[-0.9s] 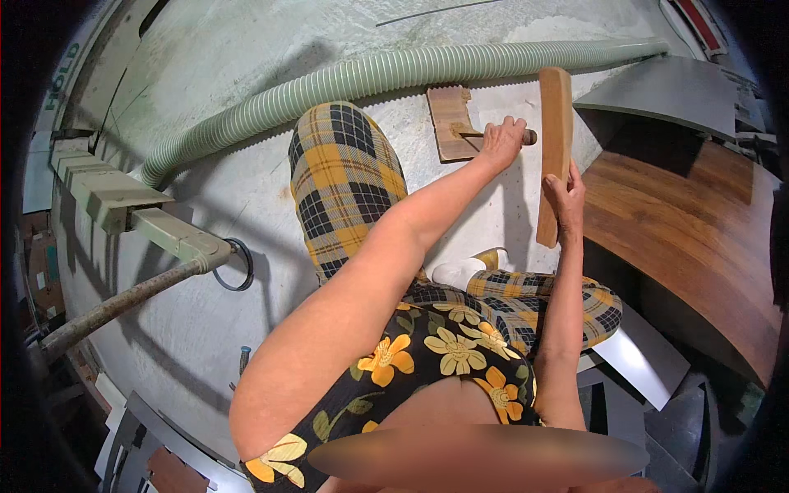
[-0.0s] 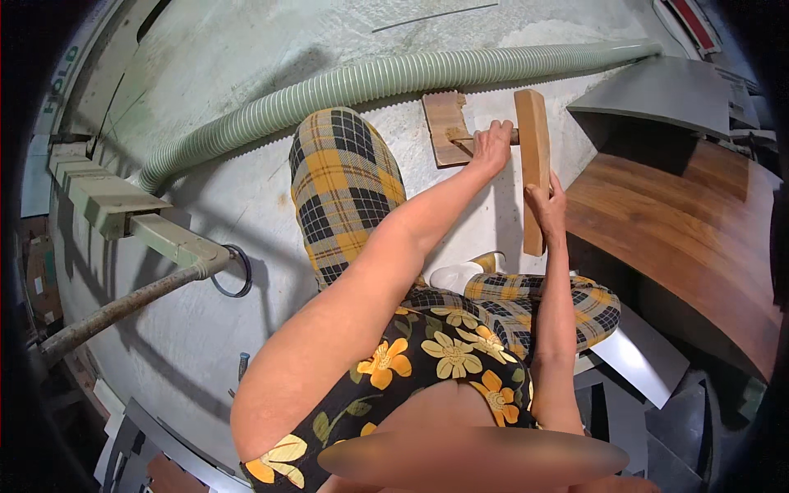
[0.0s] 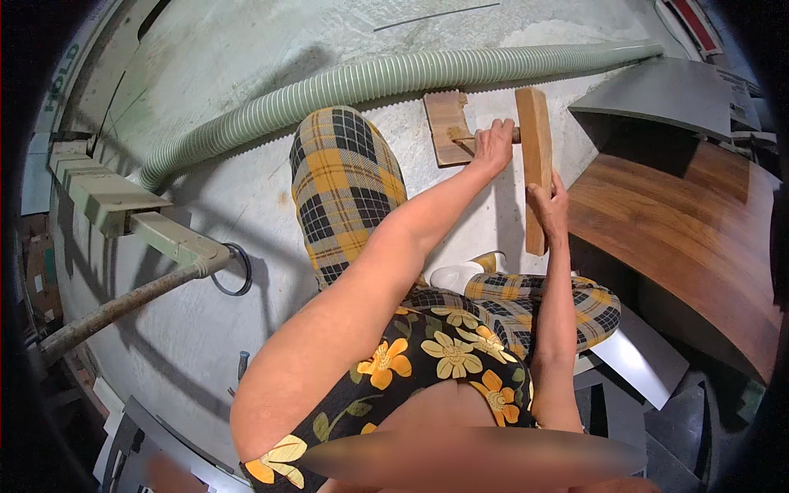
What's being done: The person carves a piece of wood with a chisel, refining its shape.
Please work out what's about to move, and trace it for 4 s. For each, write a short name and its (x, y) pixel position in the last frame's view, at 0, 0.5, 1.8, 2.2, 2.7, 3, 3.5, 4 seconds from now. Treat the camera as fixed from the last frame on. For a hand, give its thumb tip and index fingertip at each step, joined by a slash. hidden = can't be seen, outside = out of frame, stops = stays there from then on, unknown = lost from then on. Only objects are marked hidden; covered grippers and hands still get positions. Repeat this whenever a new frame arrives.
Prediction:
wooden-handled chisel: (492, 137) (484, 123) (442, 112) (432, 119) (423, 123) (418, 125) (440, 140) (446, 138)
long wooden block used as a mallet: (536, 169) (538, 157) (559, 157) (547, 156) (473, 145) (435, 160) (531, 162) (557, 177)
left hand: (504, 135)/(507, 127) (495, 127)/(496, 112) (446, 107)/(435, 97) (437, 112)/(423, 102) (428, 116)/(421, 109) (407, 123)/(407, 120) (438, 131)/(429, 131) (446, 131)/(434, 127)
right hand: (533, 184)/(541, 165) (532, 178)/(543, 155) (553, 179)/(555, 161) (542, 179)/(545, 160) (476, 187)/(491, 138) (443, 194)/(450, 148) (526, 181)/(544, 154) (553, 189)/(568, 170)

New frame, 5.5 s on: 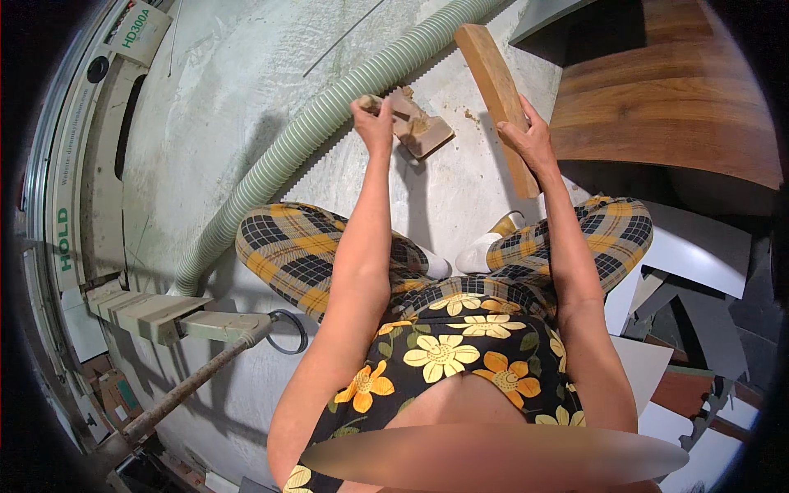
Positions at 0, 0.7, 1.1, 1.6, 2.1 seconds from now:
wooden-handled chisel: (382, 112) (393, 125) (399, 110) (408, 109) (418, 104)
small notched wooden board: (417, 124) (434, 123) (443, 124) stops
left hand: (386, 100)/(369, 100) (397, 114)/(381, 111) (400, 99)/(386, 100) (413, 99)/(396, 98) (428, 97)/(409, 92)

